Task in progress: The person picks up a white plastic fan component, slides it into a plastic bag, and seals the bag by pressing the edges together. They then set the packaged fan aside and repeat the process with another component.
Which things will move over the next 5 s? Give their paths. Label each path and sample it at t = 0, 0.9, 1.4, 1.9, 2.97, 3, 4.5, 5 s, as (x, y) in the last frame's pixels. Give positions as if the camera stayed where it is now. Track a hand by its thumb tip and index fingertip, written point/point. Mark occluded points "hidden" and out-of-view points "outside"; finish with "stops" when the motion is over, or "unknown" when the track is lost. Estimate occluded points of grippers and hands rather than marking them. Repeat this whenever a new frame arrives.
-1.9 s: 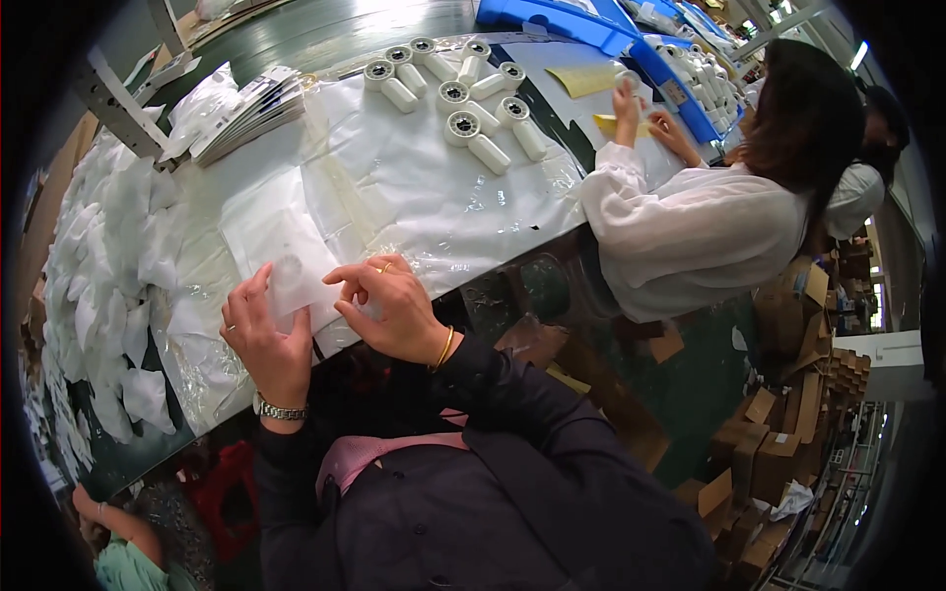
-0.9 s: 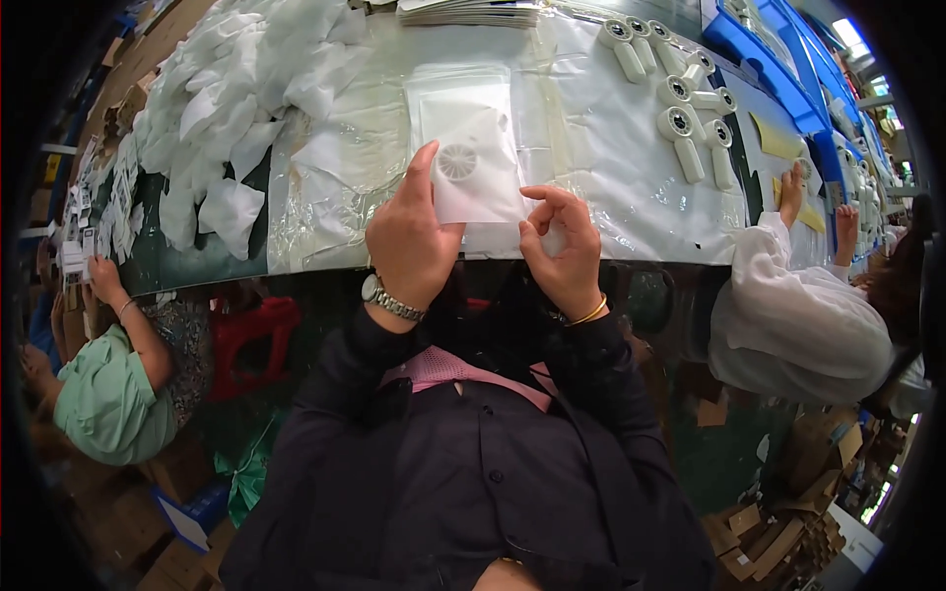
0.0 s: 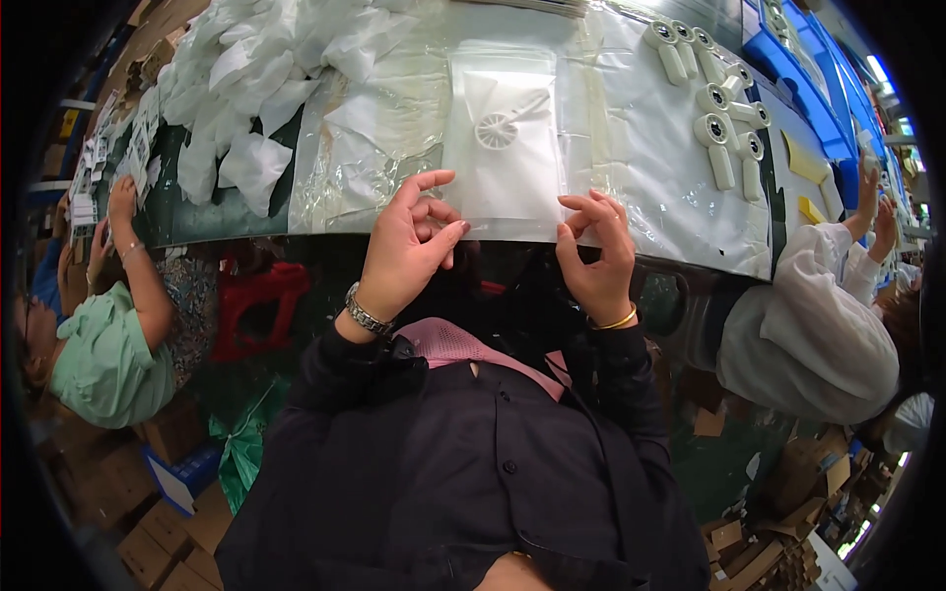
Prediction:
white handheld fan in frosted bag: (510, 151) (511, 161) (510, 161) (509, 161) (493, 175) (494, 174) (503, 169) (502, 168)
left hand: (462, 226)/(449, 175) (469, 231)/(473, 244) (469, 230)/(477, 247) (470, 230)/(476, 247) (433, 241)/(438, 247) (430, 241)/(434, 243) (463, 169)/(452, 187) (466, 169)/(454, 189)
right hand: (564, 225)/(561, 200) (498, 245)/(501, 236) (481, 250)/(488, 237) (482, 255)/(489, 244) (600, 243)/(614, 238) (595, 245)/(608, 236) (540, 167)/(549, 175) (535, 167)/(549, 179)

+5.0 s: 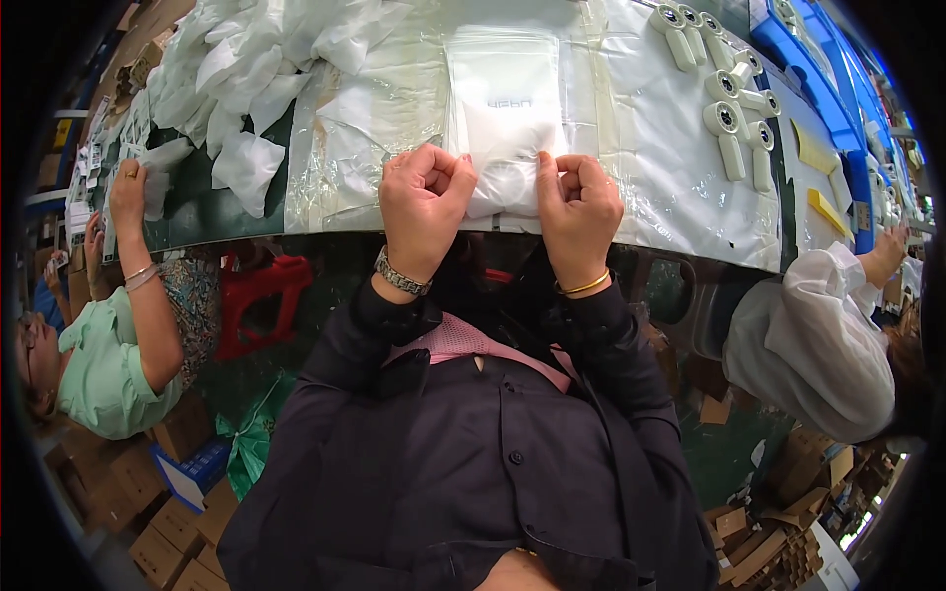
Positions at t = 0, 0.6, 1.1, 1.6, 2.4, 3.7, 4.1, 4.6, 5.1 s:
white handheld fan in frosted bag: (506, 160) (515, 183) (519, 162) (195, 183) hidden hidden hidden hidden hidden
white handheld fan: (727, 137) (727, 137) (727, 137) (727, 137) (727, 137) (680, 165) (676, 169) (555, 201) (540, 214)
frosted plastic bag with logo: (504, 81) (504, 81) (504, 81) (504, 81) (504, 81) (504, 81) (504, 81) (504, 81) (509, 120)
left hand: (468, 161)/(455, 183) (505, 177)/(475, 150) (513, 183)/(471, 132) (212, 182)/(187, 198) (427, 153)/(424, 153) (465, 164)/(457, 175) (454, 159)/(450, 165) (494, 196)/(492, 182) (495, 180)/(490, 176)
right hand: (540, 158)/(555, 170) (561, 162)/(576, 152) (566, 165)/(573, 158) (563, 165)/(570, 158) (561, 166)/(567, 160) (638, 173)/(673, 158) (638, 184)/(675, 156) (542, 254)/(566, 196) (543, 265)/(544, 218)

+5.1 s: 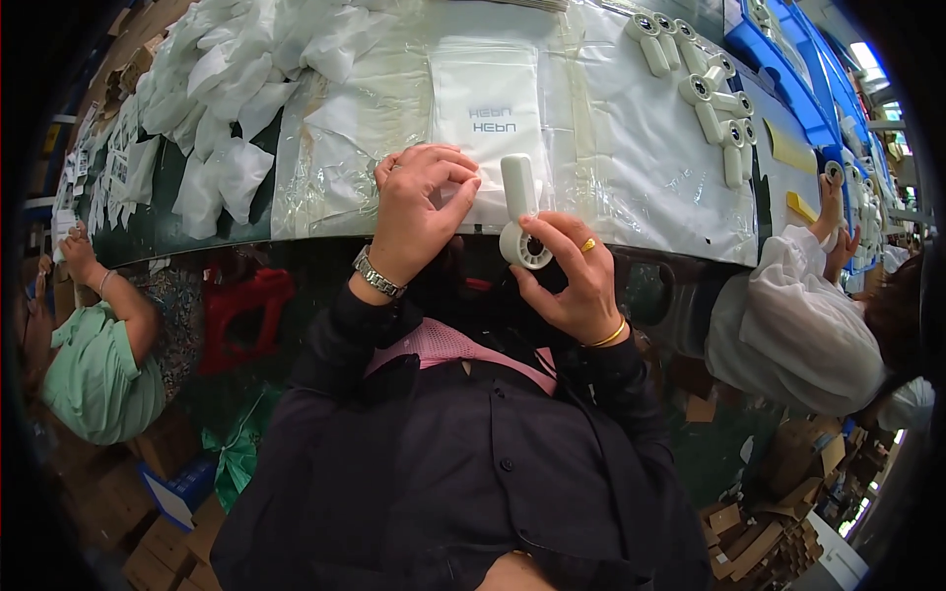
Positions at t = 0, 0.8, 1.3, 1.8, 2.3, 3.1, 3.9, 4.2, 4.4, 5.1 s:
white handheld fan: (522, 214) (506, 198) (492, 177) (507, 165) (507, 149) (511, 104) (511, 115) (496, 122) stops
frosted plastic bag with logo: (491, 126) (490, 129) (478, 116) (486, 114) (489, 114) (487, 132) (507, 144) stops
left hand: (477, 185)/(472, 180) (474, 182)/(475, 169) (473, 184)/(474, 171) (475, 187)/(473, 179) (506, 199)/(501, 132) (444, 191)/(437, 146) (453, 218)/(446, 193) (461, 203)/(460, 219) (464, 204)/(462, 223) unknown
right hand: (525, 266)/(526, 218) (507, 248)/(510, 193) (493, 229)/(510, 189) (522, 208)/(554, 167) (538, 202)/(555, 170) (539, 203)/(552, 184) (562, 225)/(569, 213) (511, 225)/(514, 214) (490, 226)/(495, 216) (470, 228)/(483, 218)

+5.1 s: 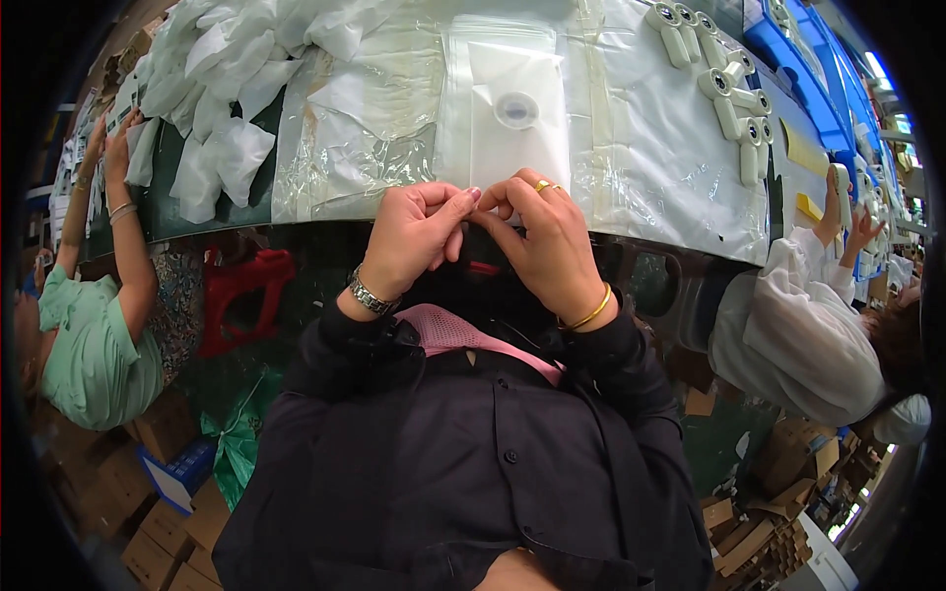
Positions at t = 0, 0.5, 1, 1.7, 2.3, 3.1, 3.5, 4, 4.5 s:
white handheld fan: (511, 105) (511, 105) (509, 108) (493, 115) (490, 119) (494, 150) (495, 149) (513, 152) (503, 132)
frosted plastic bag with logo: (519, 126) (519, 124) (517, 125) (498, 146) (491, 154) (500, 144) (501, 140) (511, 139) (506, 132)
right hand: (480, 214)/(494, 204) (482, 219)/(497, 211) (481, 214)/(490, 206) (657, 222)/(657, 213) (543, 225)/(542, 211) (540, 160)/(550, 166) (535, 159)/(546, 167) (536, 168)/(540, 153) (547, 165)/(540, 152)

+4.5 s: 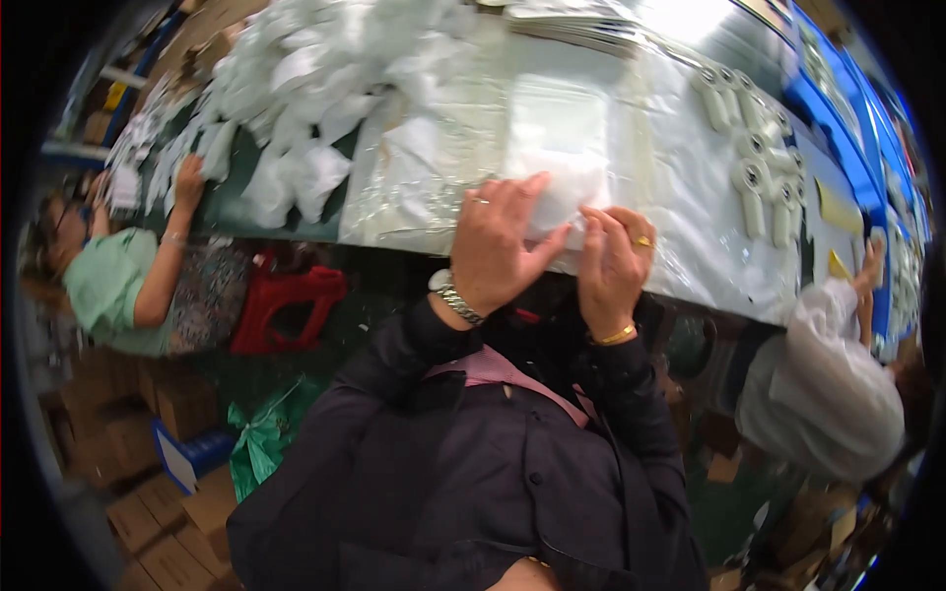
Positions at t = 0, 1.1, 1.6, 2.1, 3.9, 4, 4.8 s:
white handheld fan: (751, 197) (751, 197) (751, 197) hidden (730, 251) (730, 251) (552, 314)
white handheld fan: (750, 195) (750, 195) (751, 190) (745, 186) (677, 236) stops
left hand: (558, 224)/(541, 178) (359, 166)/(348, 138) (448, 178)/(451, 164) (449, 178)/(453, 169) (460, 183)/(462, 173) (460, 183)/(462, 173) (548, 226)/(572, 241)
right hand: (593, 223)/(587, 210) (583, 224)/(586, 216) (734, 198)/(749, 185) (733, 188)/(752, 176) (720, 270)/(736, 249) (720, 270)/(736, 248) (557, 315)/(556, 301)

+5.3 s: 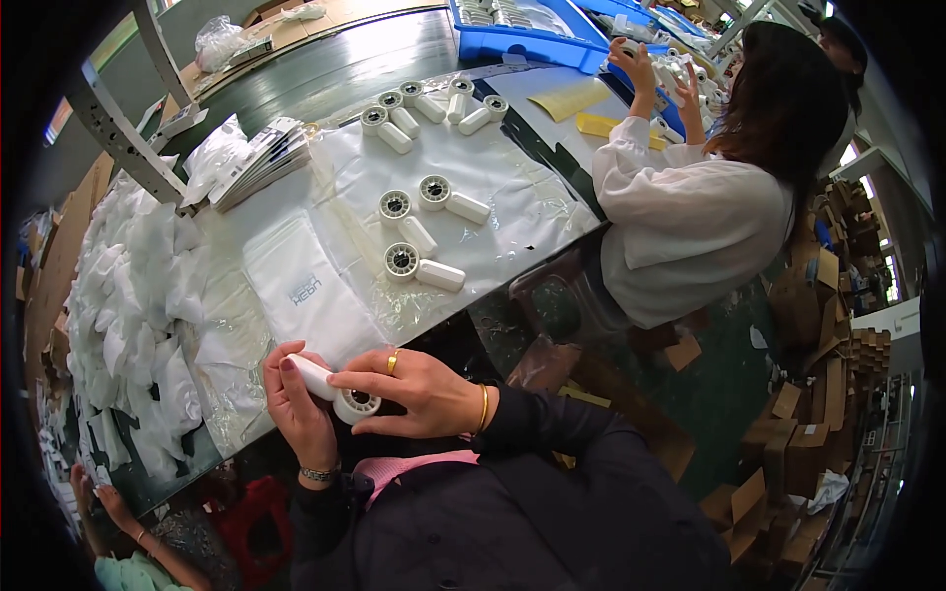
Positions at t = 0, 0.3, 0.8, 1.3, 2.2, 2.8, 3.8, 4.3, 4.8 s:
frosted plastic bag with logo: (307, 291) (307, 291) (307, 291) (307, 291) (305, 299) (304, 298) (307, 303) (317, 302) (320, 317)
white handheld fan: (334, 389) (344, 357) (395, 308) (356, 331) (359, 341) (350, 339) (312, 310) (297, 285) (301, 299)
left hand: (281, 359)/(297, 344) (285, 356)/(294, 338) (301, 350)/(296, 345) (341, 352)/(330, 347) (325, 339)/(318, 340) (332, 339)/(324, 336) (340, 343)/(310, 308) (324, 362)/(292, 330) (323, 385)/(308, 366)
right hand: (363, 424)/(336, 385) (372, 405)/(354, 352) (404, 353)/(412, 296) (376, 365)/(383, 321) (385, 371)/(399, 335) (372, 374)/(380, 331) (372, 342)/(365, 316) (376, 337)/(372, 313) (398, 336)/(395, 321)

